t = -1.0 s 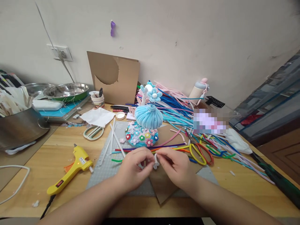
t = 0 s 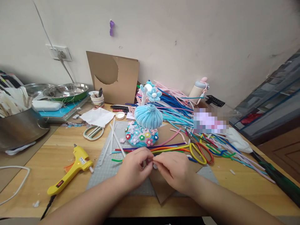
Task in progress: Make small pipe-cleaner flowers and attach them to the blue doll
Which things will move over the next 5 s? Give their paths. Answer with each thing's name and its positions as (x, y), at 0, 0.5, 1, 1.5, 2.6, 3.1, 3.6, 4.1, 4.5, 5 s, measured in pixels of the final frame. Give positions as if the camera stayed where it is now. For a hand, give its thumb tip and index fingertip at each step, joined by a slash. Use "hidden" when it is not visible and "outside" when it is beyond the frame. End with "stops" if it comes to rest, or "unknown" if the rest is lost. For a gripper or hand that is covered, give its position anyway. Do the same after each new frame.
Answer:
white pipe cleaner: (153, 157) (152, 155) (153, 157) (155, 161) (156, 163) (158, 167) (191, 220) outside outside outside
left hand: (150, 161)/(153, 163) (154, 155)/(150, 156) (149, 157)/(151, 159) (155, 161)/(154, 164) (155, 163)/(155, 166) (152, 165)/(157, 167) (158, 189)/(166, 192) outside outside unknown
right hand: (157, 163)/(153, 164) (157, 161)/(152, 163) (157, 167)/(152, 167) (157, 158)/(155, 161) (155, 158)/(156, 161) (154, 167)/(156, 168) (177, 189)/(177, 194) outside unknown

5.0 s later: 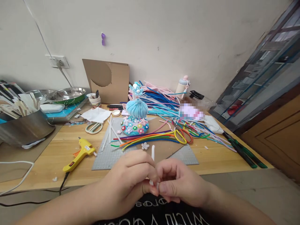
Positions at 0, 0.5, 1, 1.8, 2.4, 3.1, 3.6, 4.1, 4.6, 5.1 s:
white pipe cleaner: (153, 156) (150, 178) (150, 177) (136, 136) (138, 176) (131, 149) (152, 176) (172, 166) (181, 166) (180, 160)
left hand: (158, 183)/(155, 190) (150, 158)/(153, 160) (148, 152)/(149, 157) (147, 160)/(149, 163) (147, 154)/(147, 150) (156, 161)/(153, 166) (164, 155)/(163, 153) (161, 142)/(160, 143) (163, 144)/(162, 147) (162, 141)/(159, 143)
right hand: (157, 191)/(156, 192) (162, 167)/(160, 173) (150, 154)/(153, 158) (150, 161)/(151, 166) (154, 155)/(153, 160) (159, 165)/(155, 167) (164, 155)/(160, 157) (164, 141)/(163, 149) (168, 140)/(169, 148) (183, 136)/(183, 133)

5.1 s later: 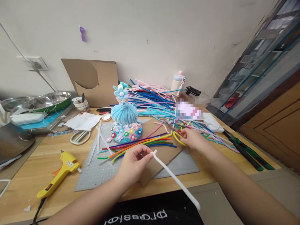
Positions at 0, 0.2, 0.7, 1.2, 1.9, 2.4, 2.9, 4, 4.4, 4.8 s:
white pipe cleaner: (176, 179) (175, 176) (183, 161) (169, 169) (192, 151) (182, 121) (207, 141) hidden hidden hidden
small white pipe-cleaner ball: hidden hidden hidden hidden hidden hidden (175, 132) (161, 143) (119, 177) (104, 179)
scissors with yellow and red handles: (179, 134) (185, 133) (187, 133) (183, 164) (186, 159) (193, 149) (183, 153) (182, 140) (179, 139) (174, 138)
left hand: (155, 153)/(152, 155) (155, 152)/(152, 153) (159, 146)/(156, 147) (161, 145)/(158, 147) (176, 140)/(173, 142) (173, 128)/(172, 131) (176, 134)/(173, 136) (166, 143)/(160, 144) (123, 176)/(119, 175) (103, 179)/(103, 182)
right hand: (180, 139)/(180, 136) (182, 136)/(181, 134) (184, 124)/(180, 134) (177, 165)/(177, 165) (176, 158)/(175, 157) (186, 150)/(190, 150) (179, 154)/(183, 152) (179, 141)/(183, 144) (182, 137)/(182, 137) (176, 139)/(175, 138)

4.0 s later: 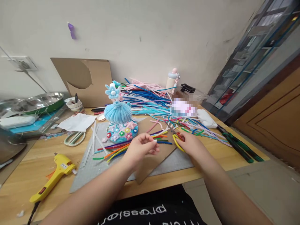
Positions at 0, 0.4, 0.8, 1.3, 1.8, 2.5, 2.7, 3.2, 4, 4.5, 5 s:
small white pipe-cleaner ball: (155, 141) (115, 176) (101, 179) (104, 174) (104, 176) stops
scissors with yellow and red handles: (177, 137) (174, 137) (167, 136) stops
left hand: (159, 141)/(154, 142) (117, 175)/(114, 175) (98, 180)/(99, 183) (102, 175)/(103, 177) (100, 177)/(102, 180) (102, 180)/(104, 182) (103, 180)/(103, 184) (102, 180)/(103, 187) (103, 180)/(102, 187) (105, 181)/(105, 188) (105, 184)/(103, 187)
right hand: (174, 138)/(179, 141) (177, 134)/(177, 134) (170, 136)/(169, 136) (169, 139)/(168, 139) (168, 140)/(167, 140) (169, 141)/(168, 141) (169, 141)/(167, 142) (168, 141)/(166, 142) (167, 142)/(166, 142) (168, 142)/(167, 142) (163, 143)/(162, 143)

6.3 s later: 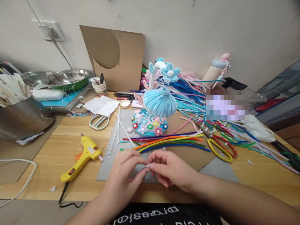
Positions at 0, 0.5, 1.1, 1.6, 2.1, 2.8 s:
left hand: (147, 166)/(147, 165) (149, 165)/(151, 162) (152, 170)/(154, 167) (151, 167)/(149, 164) (150, 171)/(152, 171) (149, 172)/(154, 174)
right hand: (147, 166)/(149, 166) (151, 163)/(152, 163) (155, 169)/(154, 171) (155, 168)/(155, 171) (153, 171)/(155, 172) (153, 171)/(153, 171)

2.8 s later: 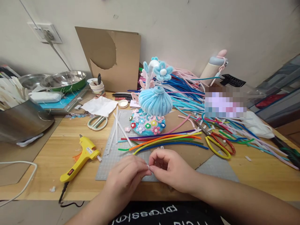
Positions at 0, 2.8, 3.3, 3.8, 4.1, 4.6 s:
small white pipe-cleaner ball: (149, 167) (157, 153) (158, 153) stops
yellow hot glue gun: (82, 159) (123, 182) stops
left hand: (145, 171)/(150, 172) (129, 191)/(132, 187) (130, 189)/(136, 188) (128, 188)/(133, 180) (128, 188)/(136, 179) (128, 190)/(135, 185)
right hand: (150, 170)/(150, 170) (160, 156)/(162, 156) (161, 156)/(162, 156) (160, 156)/(161, 156) (160, 155)/(162, 154) (158, 153)/(161, 153)

